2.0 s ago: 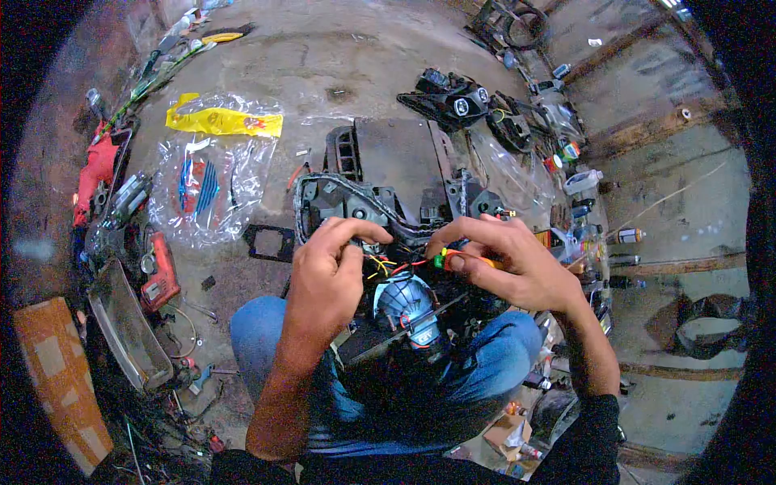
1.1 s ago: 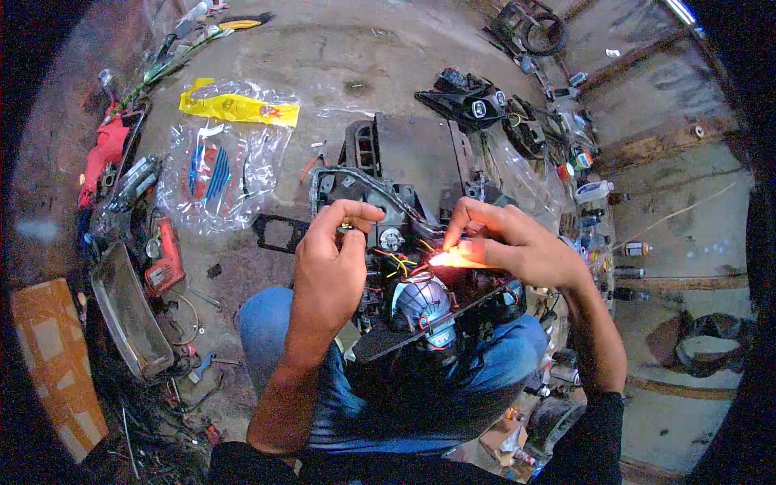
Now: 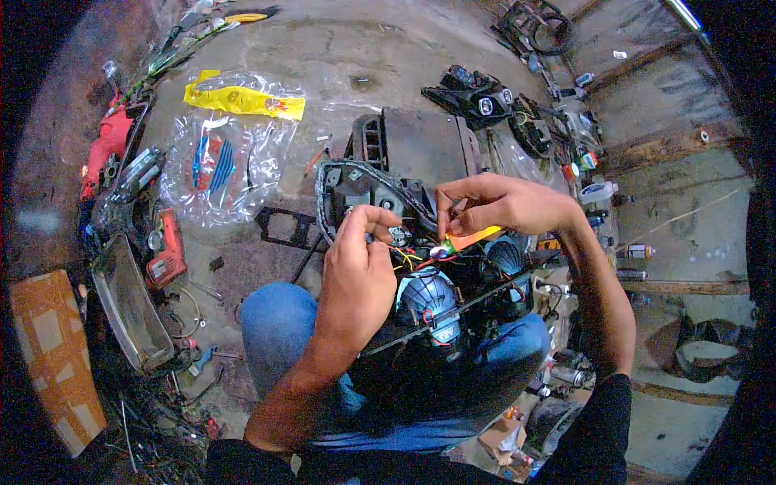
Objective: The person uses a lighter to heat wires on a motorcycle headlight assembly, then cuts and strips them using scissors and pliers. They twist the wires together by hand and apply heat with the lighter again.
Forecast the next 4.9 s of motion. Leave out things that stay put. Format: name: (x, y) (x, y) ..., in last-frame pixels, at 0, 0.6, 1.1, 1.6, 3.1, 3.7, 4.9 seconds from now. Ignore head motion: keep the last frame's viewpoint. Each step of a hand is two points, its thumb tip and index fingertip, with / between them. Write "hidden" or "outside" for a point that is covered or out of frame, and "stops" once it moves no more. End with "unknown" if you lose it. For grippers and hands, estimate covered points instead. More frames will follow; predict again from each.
orange lighter with green top: (470, 238) (473, 239) (471, 239) (472, 239) (532, 189) (580, 247) (595, 247)
bundle of yellow, red and black wires: (410, 257) (410, 258) (411, 258) (411, 257) (440, 249) (448, 249) (439, 251)
left hand: (373, 245)/(386, 224) (371, 247)/(386, 217) (376, 245)/(384, 221) (376, 243)/(383, 218) (428, 261)/(428, 243) (429, 254)/(412, 200) (431, 268)/(423, 209)
right hand: (455, 231)/(446, 237) (458, 233)/(452, 238) (454, 232)/(447, 237) (456, 233)/(448, 236) (529, 167)/(498, 158) (593, 220)/(563, 197) (538, 234)/(552, 190)

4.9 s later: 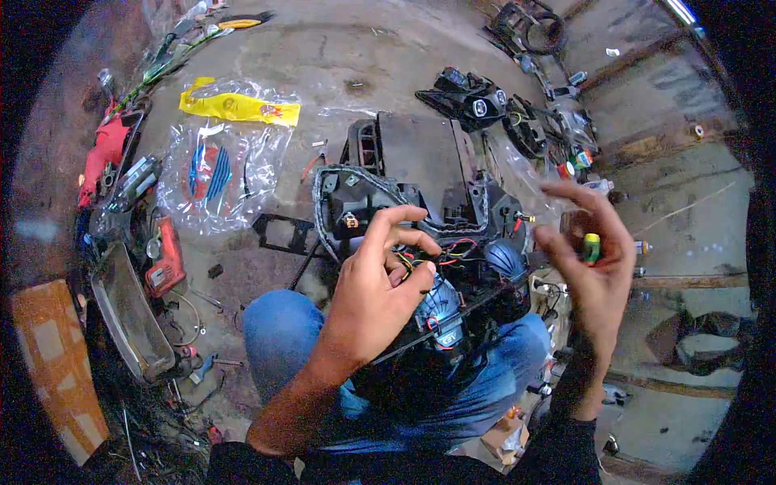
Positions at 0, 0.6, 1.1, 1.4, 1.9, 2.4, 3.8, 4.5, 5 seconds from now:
orange lighter with green top: (590, 247) (495, 272) (482, 262) (527, 258) (625, 319) hidden hidden hidden hidden
black headlight assembly with blue projectors: (423, 256) (429, 261) (426, 260) (426, 261) (438, 263) (460, 264) (419, 254) (421, 251) (427, 248)
left hand: (429, 272)/(420, 214) (426, 272)/(415, 216) (413, 268)/(413, 214) (413, 269)/(413, 216) (436, 267)/(432, 253) (435, 259)/(432, 251) (409, 258)/(409, 260) (390, 271)/(390, 262) (415, 266)/(409, 268)
right hand: (534, 235)/(547, 192) (471, 278)/(457, 243) (455, 275)/(444, 236) (488, 263)/(482, 192) (624, 294)/(610, 293) (514, 369)/(515, 366) (472, 245)/(467, 229) (466, 270)/(467, 244) (469, 270)/(459, 242)

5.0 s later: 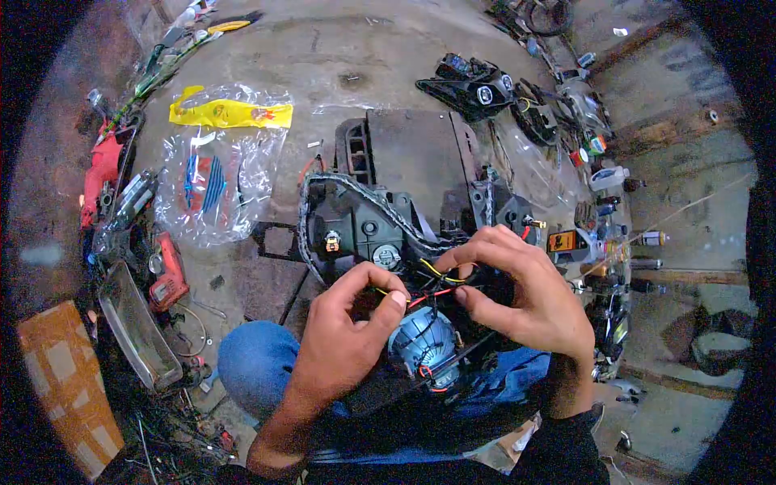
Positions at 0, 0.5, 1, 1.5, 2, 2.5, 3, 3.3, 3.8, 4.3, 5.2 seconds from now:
black headlight assembly with blue projectors: (415, 274) (415, 277) (414, 279) (416, 283) (419, 290) (420, 292) (419, 291) (420, 290) (422, 293) (421, 299) (413, 292)
left hand: (401, 296)/(396, 295) (392, 274)/(397, 273) (387, 278)/(391, 276) (413, 277)/(416, 273) (415, 277)/(418, 274) (419, 279)/(421, 280) (418, 283)/(417, 279) (417, 291)/(409, 282) (408, 289)/(403, 283) (412, 283)/(403, 270) (409, 287)/(394, 256)
right hand: (463, 300)/(452, 266) (437, 280)/(449, 276) (466, 272)/(475, 257) (455, 295)/(450, 282) (449, 294)/(449, 278) (444, 293)/(450, 280) (441, 293)/(447, 276) (441, 295)/(447, 277) (450, 279)/(452, 258) (430, 296)/(414, 270) (409, 298)/(397, 286)

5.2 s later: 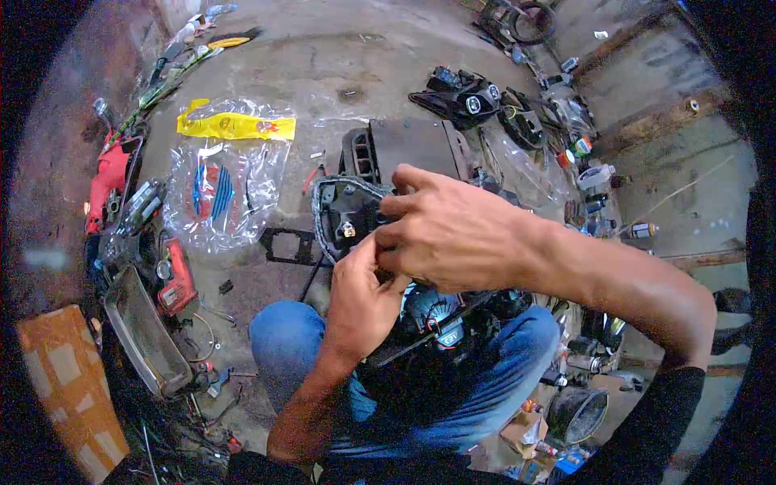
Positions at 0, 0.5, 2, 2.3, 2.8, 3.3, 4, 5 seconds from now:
bundle of yellow, red and black wires: (426, 254) (427, 253) (417, 257) (419, 257) (427, 254) (418, 258) (408, 269) (431, 246)
left hand: (418, 263)/(403, 238) (403, 247)/(398, 248) (416, 262)/(408, 246) (418, 265)/(412, 244) (422, 263)/(416, 245) (391, 239)/(379, 231) (356, 254)/(344, 225) (420, 253)/(423, 234)
right hand: (419, 269)/(408, 260) (505, 171)/(516, 154) (433, 259)/(438, 249) (431, 260)/(437, 247) (434, 262)/(438, 249) (440, 253)/(441, 246) (437, 253)/(438, 244) (444, 253)/(448, 221)

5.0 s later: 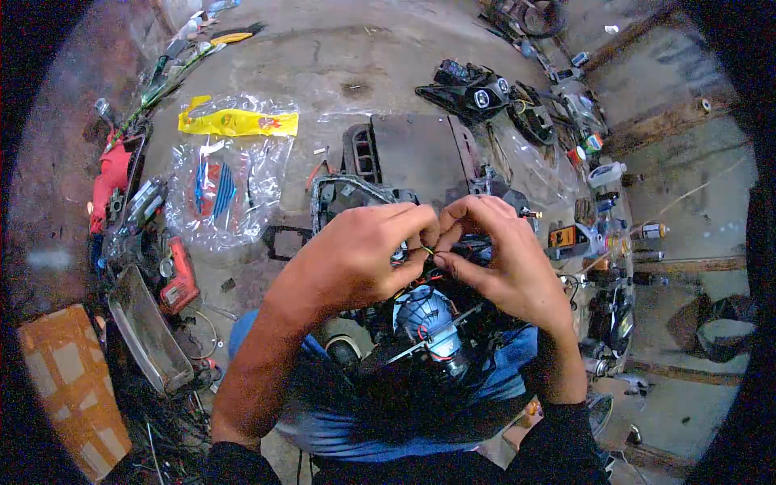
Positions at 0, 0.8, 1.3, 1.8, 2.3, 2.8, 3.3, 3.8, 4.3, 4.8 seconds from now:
black headlight assembly with blue projectors: (420, 269) (423, 273) (422, 274) (426, 275) (423, 274) (424, 274) (427, 273) (420, 271) (410, 257) (420, 263)
bundle of yellow, red and black wires: (430, 253) (436, 260) (437, 259) (433, 257) (436, 259) (437, 259) (418, 273) (408, 275) (416, 273) (427, 276)
left hand: (419, 261)/(423, 241) (425, 262)/(426, 242) (426, 262)/(427, 241) (417, 263)/(425, 240) (422, 259)/(425, 238) (426, 259)/(424, 238) (314, 187)/(297, 185) (385, 283)/(365, 275) (396, 282)/(394, 272) (411, 291)/(401, 283)
right hand: (445, 261)/(449, 227) (445, 258)/(446, 248) (448, 259)/(444, 247) (447, 261)/(447, 251) (445, 256)/(447, 248) (444, 253)/(442, 243) (447, 254)/(445, 238) (443, 263)/(436, 249) (451, 258)/(447, 246) (447, 262)/(448, 247)

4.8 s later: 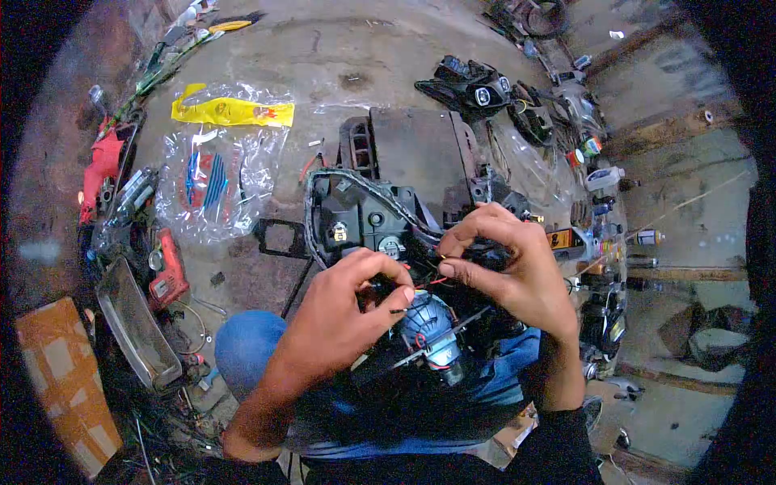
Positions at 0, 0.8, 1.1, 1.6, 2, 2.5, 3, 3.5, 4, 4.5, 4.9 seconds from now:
black headlight assembly with blue projectors: (418, 267) (417, 267) (416, 267) (415, 267) (416, 267) (416, 266) (418, 265) (417, 263) (416, 269) (424, 269) (435, 253)
bundle of yellow, red and black wires: (426, 281) (428, 257) (429, 258) (428, 261) (428, 260) (431, 262) (426, 255) (411, 252) (403, 250) (395, 248) (368, 243)
left hand: (408, 296)/(398, 286) (418, 257)/(414, 256) (422, 258)/(416, 255) (423, 263)/(415, 259) (420, 265)/(411, 260) (423, 270)/(412, 261) (431, 267)/(422, 258) (416, 261)/(408, 240) (417, 261)/(411, 234) (390, 240)/(388, 235) (304, 244)/(303, 208)
right hand: (448, 267)/(449, 251) (447, 267)/(452, 247) (449, 266)/(450, 248) (451, 268)/(452, 252) (452, 271)/(452, 255) (447, 274)/(457, 257) (444, 276)/(447, 253) (427, 275)/(420, 248) (430, 264)/(412, 245) (684, 273)/(671, 261) (565, 377)/(561, 378)

